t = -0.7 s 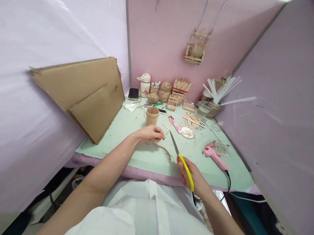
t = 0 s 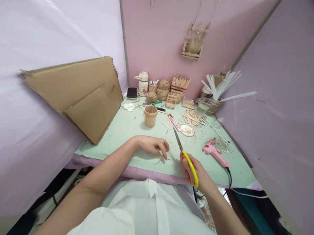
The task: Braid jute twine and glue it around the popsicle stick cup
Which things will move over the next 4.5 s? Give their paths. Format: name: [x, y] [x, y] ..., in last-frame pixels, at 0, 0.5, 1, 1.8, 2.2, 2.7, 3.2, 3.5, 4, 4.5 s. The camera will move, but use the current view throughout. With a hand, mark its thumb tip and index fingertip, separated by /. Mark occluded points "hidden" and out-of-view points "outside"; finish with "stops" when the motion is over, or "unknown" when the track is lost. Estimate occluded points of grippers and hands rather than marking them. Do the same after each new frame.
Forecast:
yellow and red handled scissors: [184, 154] [184, 155] [180, 158] [179, 159] [185, 155] [225, 128] [194, 119] [198, 121] stops
braided jute twine: [160, 157] [158, 141] [158, 141] [158, 146] [159, 145] [158, 148] [158, 143] [159, 141] [161, 147] [165, 144]
left hand: [161, 158]/[166, 160] [168, 136]/[169, 140] [168, 134]/[168, 140] [169, 139]/[167, 145] [169, 138]/[167, 144] [170, 141]/[169, 145] [167, 135]/[168, 139] [167, 133]/[167, 138] [171, 141]/[166, 147] [171, 141]/[170, 140]
right hand: [180, 156]/[183, 163] [183, 160]/[180, 164] [176, 164]/[180, 168] [175, 165]/[180, 170] [181, 162]/[185, 167] [224, 131]/[228, 133] [195, 122]/[197, 122] [178, 122]/[175, 122] [171, 139]/[169, 139] [176, 137]/[174, 137]

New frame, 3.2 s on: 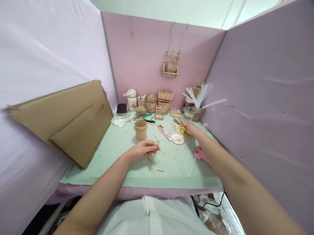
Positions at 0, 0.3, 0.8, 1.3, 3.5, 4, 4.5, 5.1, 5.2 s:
pink hot glue gun: [199, 154] [199, 154] [199, 154] [199, 154] [202, 155] [203, 150] [182, 155] stops
popsicle stick cup: [141, 130] [141, 130] [141, 130] [141, 130] [140, 130] [147, 132] [154, 137] stops
braided jute twine: [151, 157] [152, 155] [154, 160] [158, 157] [140, 165] stops
left hand: [158, 147]/[159, 151] [157, 146]/[159, 150] [161, 153]/[159, 159] [162, 153]/[162, 152] [146, 140]/[139, 130] [154, 140]/[151, 133] [159, 147]/[157, 135] unknown
right hand: [184, 131]/[186, 130] [166, 134]/[164, 134] [162, 150]/[160, 151] [167, 148]/[166, 148] [200, 157]/[204, 154] [203, 154]/[195, 153] [184, 157]/[174, 158] [183, 158]/[174, 163] [183, 158]/[174, 163]

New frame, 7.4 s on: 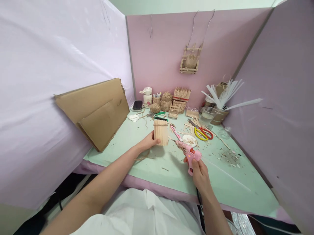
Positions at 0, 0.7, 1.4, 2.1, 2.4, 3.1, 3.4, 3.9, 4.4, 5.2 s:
pink hot glue gun: [190, 153] [208, 160] stops
popsicle stick cup: [161, 132] [162, 131] [165, 126] [169, 126] [169, 126] [169, 126] [168, 126] [168, 126] [165, 127] [162, 126]
braided jute twine: [144, 158] [144, 158] [148, 152] [148, 151] [150, 152] [163, 152] [162, 152] [163, 153] [164, 155] [162, 154]
left hand: [162, 141]/[163, 131] [160, 139]/[165, 132] [157, 130]/[161, 129] [157, 129]/[159, 132] [158, 131]/[159, 133] [169, 133]/[167, 137] [169, 133]/[166, 137] [168, 133]/[165, 138] [166, 133]/[164, 129] [163, 133]/[160, 129]
right hand: [193, 157]/[185, 161] [180, 149]/[186, 137] [162, 136]/[166, 131] [164, 135]/[170, 131] [164, 135]/[172, 130] [166, 135]/[174, 127] [166, 134]/[174, 127] [166, 134]/[174, 127] [162, 137]/[168, 129] [168, 133]/[170, 131]

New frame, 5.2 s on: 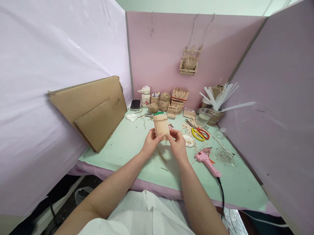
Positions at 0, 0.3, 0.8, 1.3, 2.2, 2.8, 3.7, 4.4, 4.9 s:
popsicle stick cup: [161, 127] [161, 127] [163, 128] [162, 128] [159, 129] [159, 138] [158, 133] [158, 134] [159, 136]
braided jute twine: [161, 154] [162, 145] [160, 152] [160, 153] [164, 143] [147, 151] [164, 134] [164, 133] [166, 132]
left hand: [163, 134]/[159, 129] [162, 132]/[160, 130] [160, 131]/[162, 131] [163, 134]/[160, 131] [163, 135]/[163, 127] [158, 145]/[161, 123] [165, 137]/[158, 124] [165, 134]/[159, 125] [164, 133]/[162, 128]

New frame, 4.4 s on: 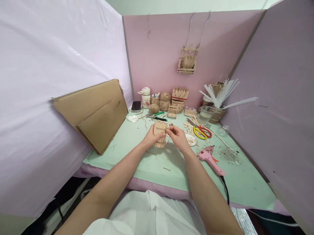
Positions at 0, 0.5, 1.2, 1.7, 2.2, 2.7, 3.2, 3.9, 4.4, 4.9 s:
pink hot glue gun: [209, 159] [209, 159] [209, 159] [209, 159] [209, 159] [209, 159] [209, 159] [207, 156] [210, 149] [189, 149]
braided jute twine: [165, 133] [167, 132] [167, 133] [167, 136] [167, 135] [167, 134] [166, 140] [165, 146] [167, 146] [167, 148]
left hand: [166, 134]/[160, 125] [165, 133]/[163, 128] [163, 133]/[167, 131] [160, 137]/[168, 134] [161, 137]/[167, 134] [165, 135]/[162, 125] [161, 134]/[157, 123] [161, 134]/[157, 124] [163, 135]/[161, 127] [166, 140]/[164, 127]
right hand: [167, 130]/[168, 132] [168, 129]/[170, 132] [169, 131]/[170, 134] [168, 134]/[171, 136] [168, 135]/[171, 137] [167, 133]/[170, 135] [169, 147]/[168, 141] [203, 159]/[211, 155] [210, 152]/[211, 151] [191, 155]/[180, 153]

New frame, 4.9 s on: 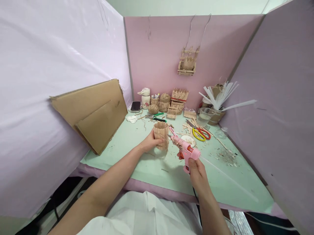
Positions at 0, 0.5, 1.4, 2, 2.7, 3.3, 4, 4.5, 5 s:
pink hot glue gun: [187, 150] [182, 152] [182, 152] [183, 153] [185, 152] [187, 151] [188, 151] [203, 152] [208, 159]
right hand: [189, 156]/[179, 154] [184, 157]/[175, 155] [184, 158]/[176, 156] [184, 158]/[176, 157] [186, 158]/[178, 156] [187, 157]/[180, 155] [189, 157]/[181, 156] [201, 154]/[203, 154] [178, 145]/[176, 143]

